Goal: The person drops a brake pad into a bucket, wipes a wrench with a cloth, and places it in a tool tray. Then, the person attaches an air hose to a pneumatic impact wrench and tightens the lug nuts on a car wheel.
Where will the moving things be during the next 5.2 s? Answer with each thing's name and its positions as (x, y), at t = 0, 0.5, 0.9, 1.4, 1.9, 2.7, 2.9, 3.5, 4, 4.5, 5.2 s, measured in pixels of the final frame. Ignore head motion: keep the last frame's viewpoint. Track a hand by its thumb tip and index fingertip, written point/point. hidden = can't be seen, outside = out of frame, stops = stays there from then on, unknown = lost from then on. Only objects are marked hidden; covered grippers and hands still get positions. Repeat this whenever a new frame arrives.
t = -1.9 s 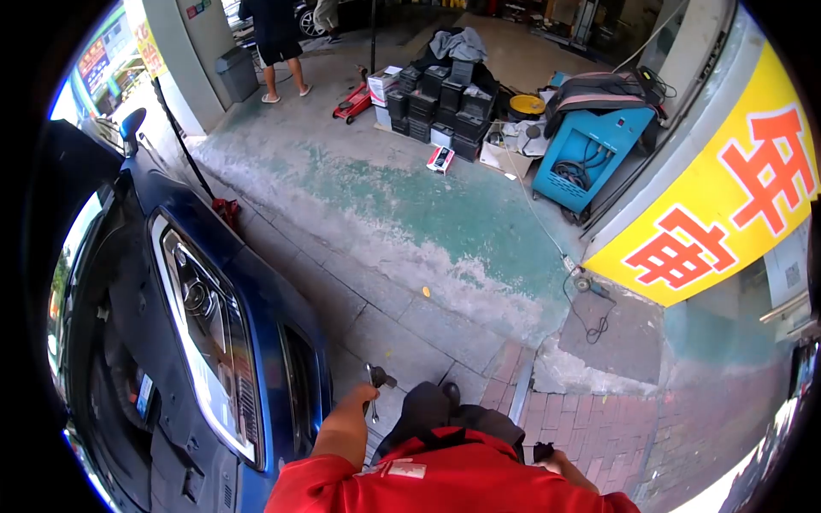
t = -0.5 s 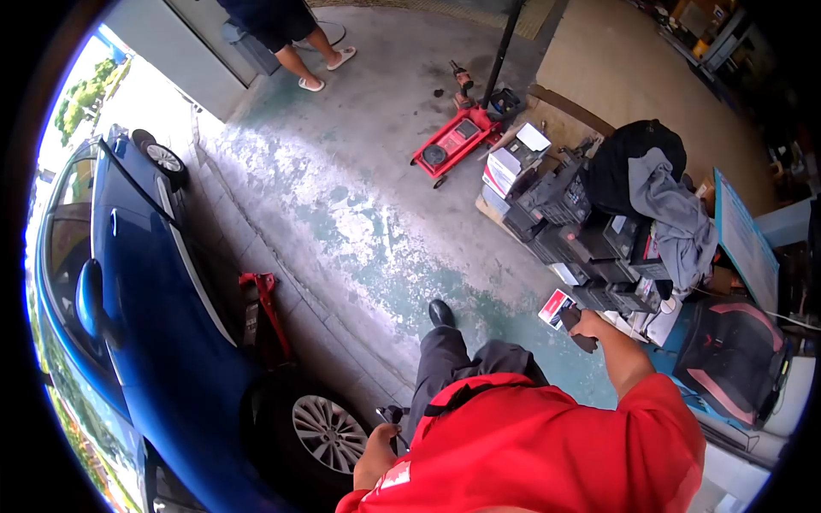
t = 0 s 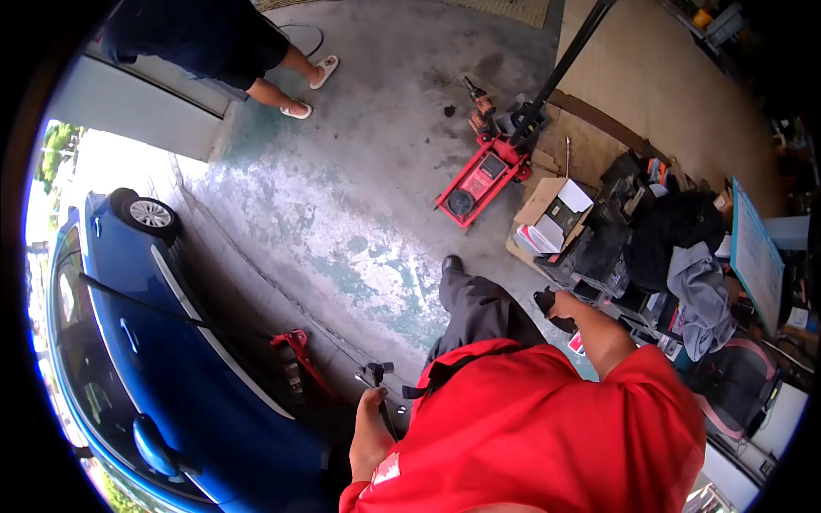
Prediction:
dark brake pad: (553, 309) (512, 144) (482, 88) outside outside outside outside outside outside outside outside
black ball-peen hammer: (377, 381) (299, 219) (309, 90) outside outside outside outside outside outside outside outside
silver wrench: (382, 395) (294, 222) (306, 98) outside outside outside outside outside outside outside outside
left hand: (387, 387)/(379, 384) (304, 234)/(302, 227) (314, 95)/(308, 98) outside outside outside outside outside outside outside outside
right hand: (549, 314)/(558, 300) (504, 140)/(517, 136) (472, 85)/(485, 90) outside/(527, 4) outside outside outside outside outside outside outside

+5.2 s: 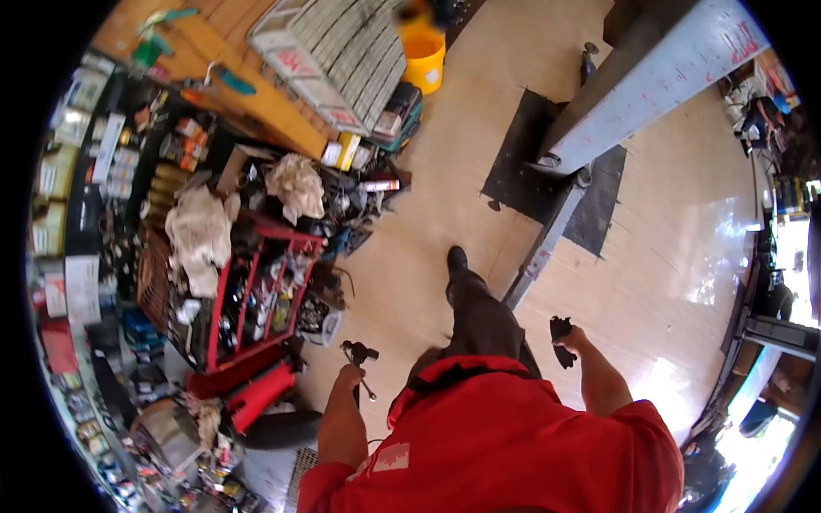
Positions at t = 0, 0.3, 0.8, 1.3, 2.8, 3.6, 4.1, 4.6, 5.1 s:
dark brake pad: (563, 341) (557, 223) (484, 67) (421, 30) hidden hidden hidden hidden hidden
black ball-peen hammer: (357, 364) (350, 279) (354, 194) (388, 136) (406, 98) (364, 179) (295, 161) hidden hidden
silver wrench: (361, 376) (353, 297) (354, 211) hidden (404, 101) (371, 255) (343, 248) (299, 254) (388, 395)
blue-handled pliers: hidden hidden hidden hidden hidden (396, 240) (355, 225) (308, 227) (264, 274)
left hand: (362, 370)/(357, 372) (356, 283)/(349, 289) (357, 195)/(349, 204) (389, 131)/(382, 138) (409, 94)/(409, 102) (364, 243)/(365, 242) (338, 241)/(339, 239) (290, 248)/(291, 245) (379, 407)/(373, 401)
right hand: (551, 339)/(562, 328) (550, 225)/(560, 220) (482, 65)/(488, 68) (420, 28)/(426, 32) (417, 86)/(427, 95) (362, 181)/(365, 181) (313, 164)/(319, 162) (308, 217)/(316, 216) (261, 275)/(267, 270)

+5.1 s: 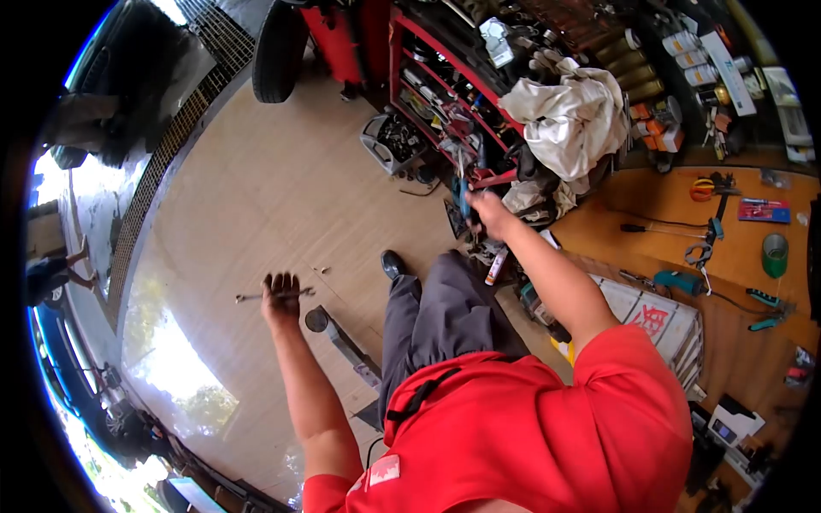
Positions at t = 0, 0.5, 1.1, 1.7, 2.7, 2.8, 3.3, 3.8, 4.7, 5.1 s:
silver wrench: (275, 295) (305, 335) (511, 127) (591, 113) hidden hidden hidden hidden (577, 50) (572, 58)
blue-handled pliers: (464, 195) (456, 98) hidden hidden hidden hidden hidden hidden hidden hidden
white cloth: (568, 119) (568, 119) (568, 119) (576, 114) (588, 111) (586, 114) (585, 109) (581, 113) (582, 105) (575, 110)
left hand: (262, 279)/(269, 271) (296, 321)/(301, 318) (523, 127)/(535, 136) (546, 91)/(535, 96) (577, 87)/(570, 91) (580, 84)/(573, 90) (578, 55)/(563, 75) (532, 39)/(535, 56) (569, 27)/(576, 40) (545, 37)/(563, 46)
right hand: (466, 191)/(467, 202) (463, 80)/(465, 88) (508, 185)/(504, 189) (585, 124)/(577, 133) (575, 112)/(576, 123) (584, 110)/(586, 124) (599, 124)/(601, 133) (571, 102)/(582, 93) (598, 88)/(594, 84) (616, 75)/(609, 80)

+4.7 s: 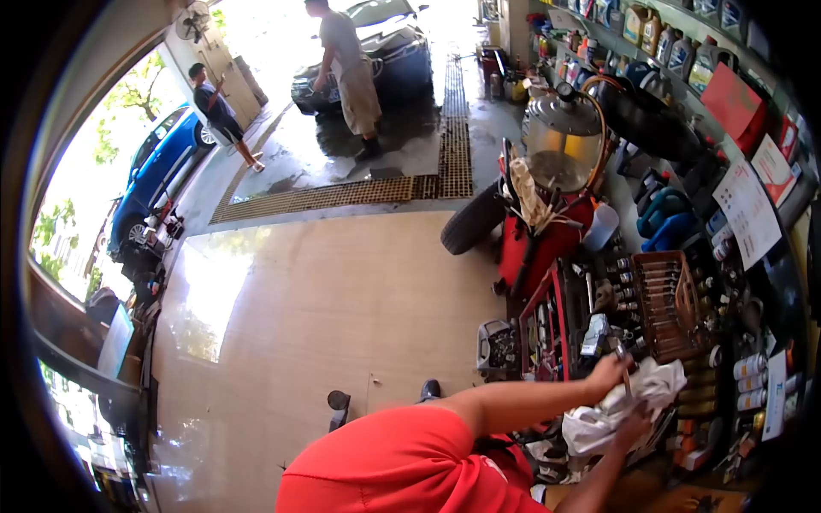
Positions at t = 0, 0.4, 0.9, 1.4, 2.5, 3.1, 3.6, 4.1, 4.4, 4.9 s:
silver wrench: (625, 372) (621, 375) (616, 356) hidden (689, 376) (676, 330) (677, 323) hidden hidden hidden
white cloth: (625, 408) (619, 409) (631, 403) (632, 386) (617, 403) (617, 403) (617, 403) (617, 403) (617, 403) hidden
left hand: (630, 353)/(631, 364) (612, 354)/(622, 363) (621, 352)/(622, 359) (614, 390)/(605, 389) (538, 339)/(538, 347) (350, 366)/(347, 370) (402, 341)/(398, 345) (394, 351)/(392, 355) (381, 361)/(377, 367) (340, 386)/(341, 394)
right hand: (636, 401)/(638, 396) (655, 396)/(652, 397) (656, 382)/(646, 387) (666, 373)/(660, 376) (695, 373)/(688, 376) (692, 321)/(692, 328) (672, 323)/(686, 326) (656, 327)/(681, 316) (654, 333)/(677, 317) (649, 276)/(663, 275)

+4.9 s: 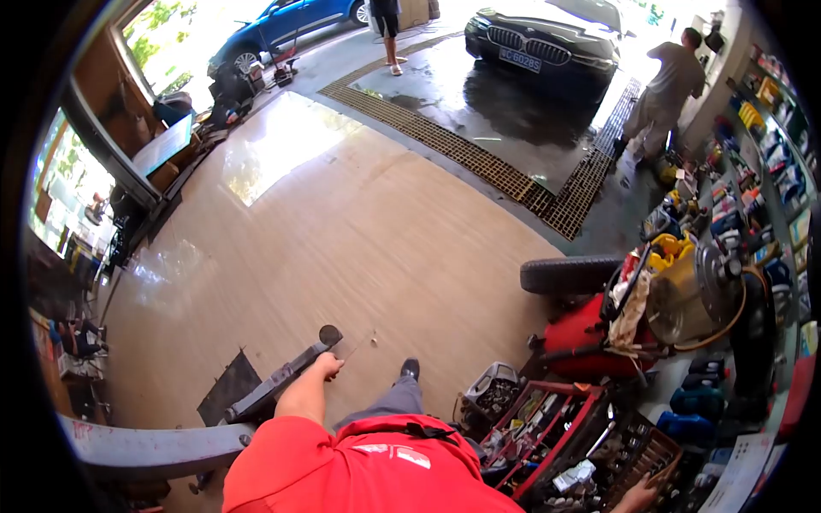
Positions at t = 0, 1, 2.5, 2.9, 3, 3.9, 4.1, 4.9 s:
left hand: (344, 359)/(339, 365) (308, 218)/(309, 225) (282, 96)/(284, 99) (296, 70)/(295, 71) (302, 58)/(302, 61) (329, 38)/(327, 41) (346, 27)/(345, 30) (378, 12)/(376, 15)
right hand: (648, 472)/(656, 478) (507, 241)/(508, 249) (363, 48)/(370, 51) (360, 50)/(366, 53) (363, 52)/(367, 55) (382, 27)/(385, 29) (384, 21)/(385, 23) (418, 7)/(419, 9)

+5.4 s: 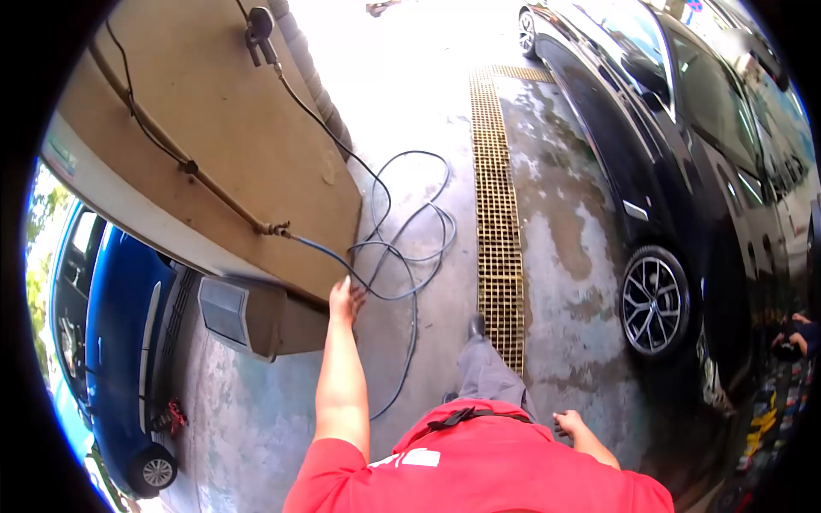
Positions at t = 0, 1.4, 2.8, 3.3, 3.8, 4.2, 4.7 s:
blue air hose: (400, 244) (344, 64) hidden hidden (375, 293) outside outside
left hand: (348, 275)/(351, 276) (295, 58)/(296, 69) unknown
right hand: (554, 410)/(556, 414) (267, 0)/(252, 1) unknown

